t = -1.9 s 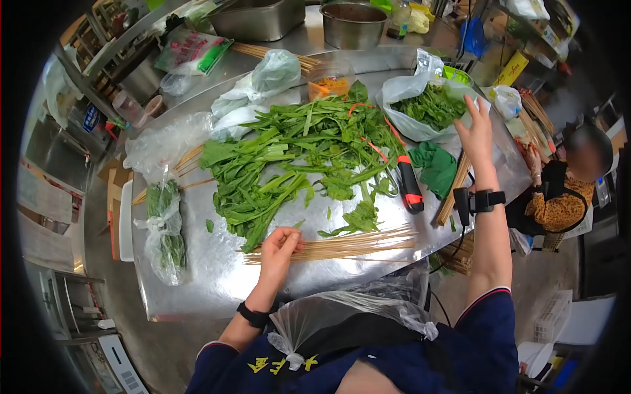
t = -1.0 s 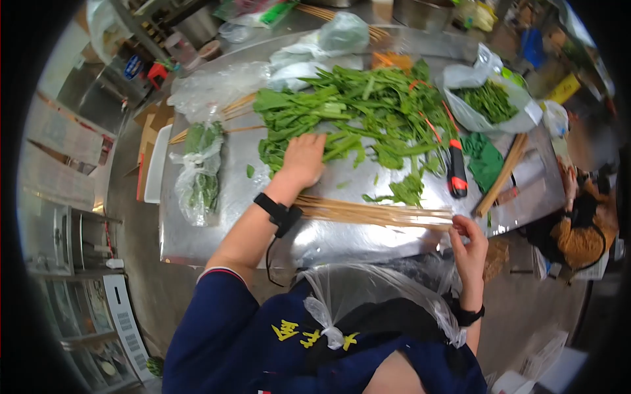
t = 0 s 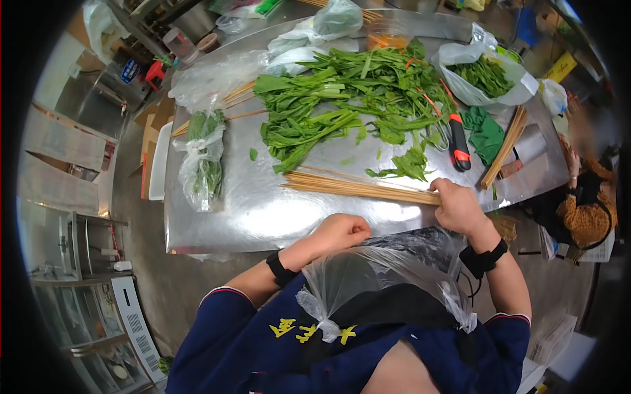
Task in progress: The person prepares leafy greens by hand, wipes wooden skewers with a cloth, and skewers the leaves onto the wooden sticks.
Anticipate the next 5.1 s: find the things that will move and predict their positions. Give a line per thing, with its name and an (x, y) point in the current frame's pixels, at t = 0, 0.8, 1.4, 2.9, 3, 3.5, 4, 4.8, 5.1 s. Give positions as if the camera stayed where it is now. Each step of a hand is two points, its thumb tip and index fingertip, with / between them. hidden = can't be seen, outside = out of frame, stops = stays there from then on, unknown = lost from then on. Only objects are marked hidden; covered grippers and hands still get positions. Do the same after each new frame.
bundle of wooden skewers: (363, 189) (369, 88) (389, 99) (382, 84) (369, 88) (365, 107) (344, 101) (344, 65) (477, 105)
green cloth: (485, 133) (485, 133) (479, 129) (430, 175) (437, 180) (395, 186) (407, 175) (445, 182) (426, 153)
left hand: (368, 233)/(367, 232) (418, 160)/(422, 151) (406, 138)/(415, 128) (446, 139)/(483, 105) (432, 127)/(472, 86) (430, 115)/(455, 73) (453, 121)/(475, 97) (423, 103)/(440, 85) (462, 200)/(456, 209)
right hand: (444, 203)/(438, 188) (401, 189)/(406, 164) (491, 131)/(499, 115) (456, 160)/(449, 126) (453, 175)/(451, 132) (421, 182)/(426, 146) (456, 177)/(468, 136) (486, 174)/(483, 151) (506, 157)/(499, 133)

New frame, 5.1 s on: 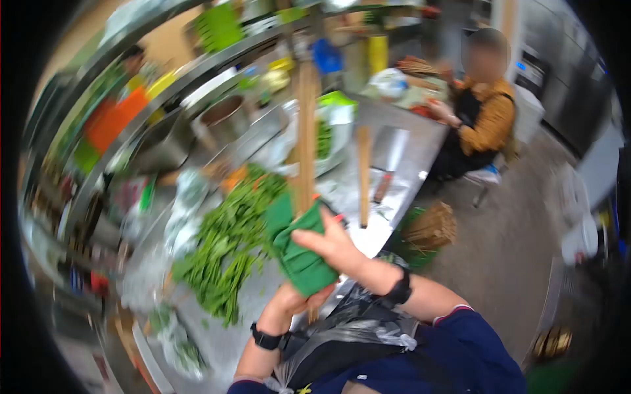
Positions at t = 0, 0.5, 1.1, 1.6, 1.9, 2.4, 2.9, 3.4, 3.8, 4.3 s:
bundle of wooden skewers: (307, 182) (365, 239) (269, 234) (229, 197) (206, 306) (196, 296) (176, 286) (198, 255) (170, 323) (165, 321)
green cloth: (301, 246) (385, 196) (392, 141) (367, 159) stops
clump of green leaf scraps: (305, 256) (305, 256) (305, 256) (305, 256) (305, 256) (305, 256) (289, 230) (291, 232) (282, 222) (282, 222)
left hand: (322, 268)/(328, 275) (326, 289)/(326, 295) (268, 279)/(282, 273) (293, 279)/(296, 287) (280, 289)/(285, 301) (268, 286)/(277, 301) (239, 281)/(251, 298) (249, 260)/(258, 275) (226, 292)/(235, 305) (229, 296)/(234, 305)
right hand: (307, 228)/(300, 211) (424, 168)/(411, 166) (386, 128)/(390, 125) (237, 262)/(237, 258) (243, 308)/(240, 302) (247, 316)/(236, 298) (299, 240)/(293, 232) (289, 216)/(287, 215) (279, 195)/(278, 195) (365, 153)/(371, 145)

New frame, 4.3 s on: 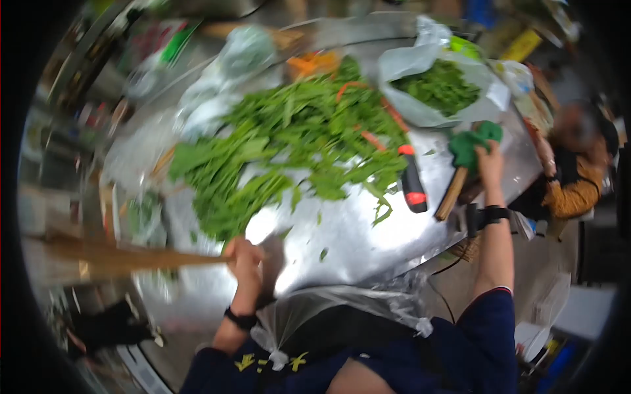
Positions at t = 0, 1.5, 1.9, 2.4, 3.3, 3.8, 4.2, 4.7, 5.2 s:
bundle of wooden skewers: (143, 258) (132, 339) (132, 322) (128, 298) (202, 212) (235, 158) (298, 140) (273, 147) (277, 139)
green cloth: (473, 144) (350, 182) (323, 249) (360, 184) (370, 185) stops
left hand: (242, 237)/(244, 251) (167, 315)/(186, 329) (184, 304)/(200, 320) (213, 309)/(225, 318) (249, 265)/(258, 277) (306, 240)/(302, 262) (347, 210)/(337, 228) (330, 207)/(324, 225) (330, 204)/(322, 223)
right hand: (483, 142)/(492, 138) (364, 213)/(337, 185) (361, 276)/(335, 268) (372, 217)/(357, 191) (300, 297)/(293, 290) (349, 262)/(344, 251) (356, 61)/(358, 56) (322, 50)/(321, 49) (325, 20)/(328, 23)

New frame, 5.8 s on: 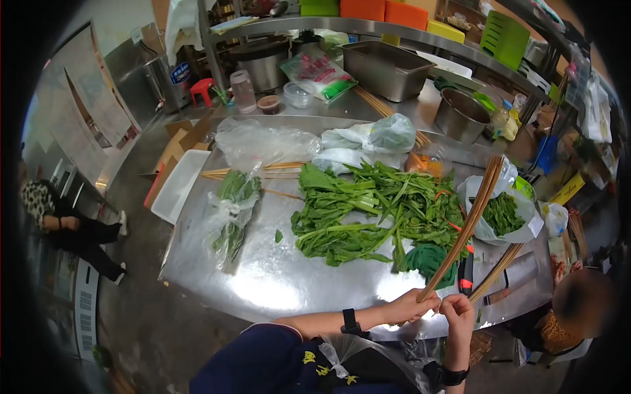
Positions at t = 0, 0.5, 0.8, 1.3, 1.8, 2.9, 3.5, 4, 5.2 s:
bundle of wooden skewers: (463, 236) (439, 230) (444, 236) (406, 261) (432, 228) (400, 213) (378, 204) (434, 200) (408, 196)
left hand: (438, 299)/(434, 306) (436, 308)/(432, 307) (444, 303)/(438, 310) (427, 273)/(419, 296) (430, 269)/(420, 284) (419, 256)/(409, 279) (410, 252)/(404, 277) (423, 269)/(408, 281) (419, 254)/(408, 267)
right hand: (444, 300)/(445, 300) (446, 331)/(438, 326) (452, 340)/(459, 312) (430, 317)/(445, 295) (432, 338)/(426, 332) (429, 311)/(415, 314) (391, 322)/(404, 295) (434, 310)/(423, 317) (432, 315)/(419, 316)

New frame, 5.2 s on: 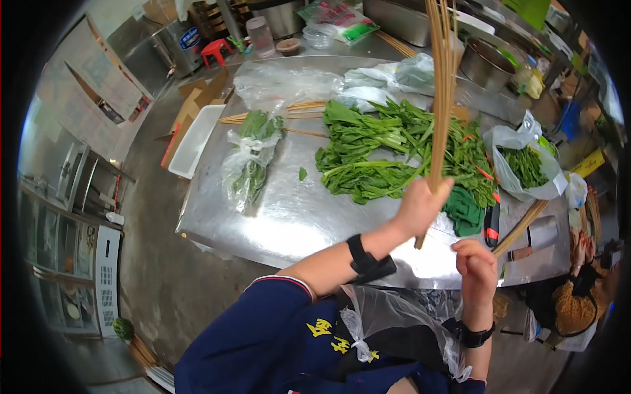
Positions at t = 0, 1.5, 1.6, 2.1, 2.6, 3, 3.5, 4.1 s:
bundle of wooden skewers: (441, 123) (455, 285) (456, 282) (476, 270) (484, 253) (481, 267) stops
long green leaf with stem: hidden (438, 193) (438, 193) (441, 193) (456, 207) (461, 228) (460, 229) (438, 229)
left hand: (454, 185)/(441, 200) (458, 257)/(458, 255) (456, 255)/(453, 255) (441, 178)/(436, 174) (462, 196)/(465, 197) (470, 207)/(472, 215) (472, 228)/(473, 226) (468, 249)/(465, 252)
right hand: (468, 254)/(455, 254) (453, 275)/(445, 278) (454, 272)/(446, 276) (474, 262)/(470, 262) (476, 255)/(475, 250) (474, 266)/(471, 262) (473, 271)/(471, 265) (469, 272)/(468, 257)

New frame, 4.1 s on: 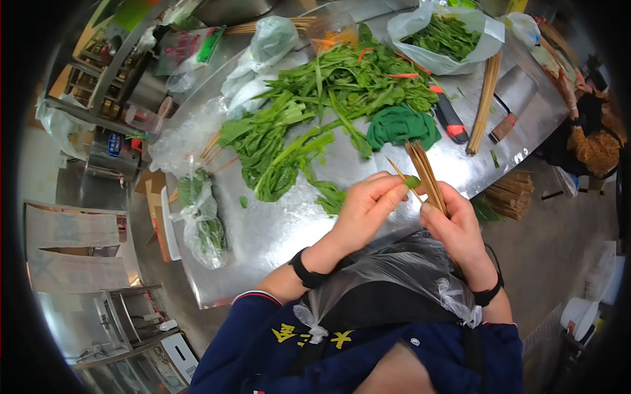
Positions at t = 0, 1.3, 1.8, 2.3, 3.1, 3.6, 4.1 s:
bundle of wooden skewers: (435, 195) (432, 193) (438, 199) (434, 203) (426, 204) (420, 207) (422, 208)
long green leaf with stem: (340, 197) (356, 178) (364, 187) (360, 185) (358, 185) (368, 196) (348, 177)
long green leaf with stem: (348, 126) (334, 126) (316, 182) (312, 167) (313, 200) (345, 212) (365, 202)
left hand: (405, 188)/(409, 188) (309, 86)/(310, 90) (337, 122)/(346, 123) (284, 100)/(287, 84) (311, 138)/(331, 127) (353, 164)/(375, 163) (376, 182)/(390, 185)
right hand: (426, 208)/(417, 192) (423, 197)/(417, 188) (424, 200)/(420, 194) (419, 201)/(416, 194) (412, 207)/(410, 200) (408, 215)/(406, 208) (409, 216)/(405, 207)

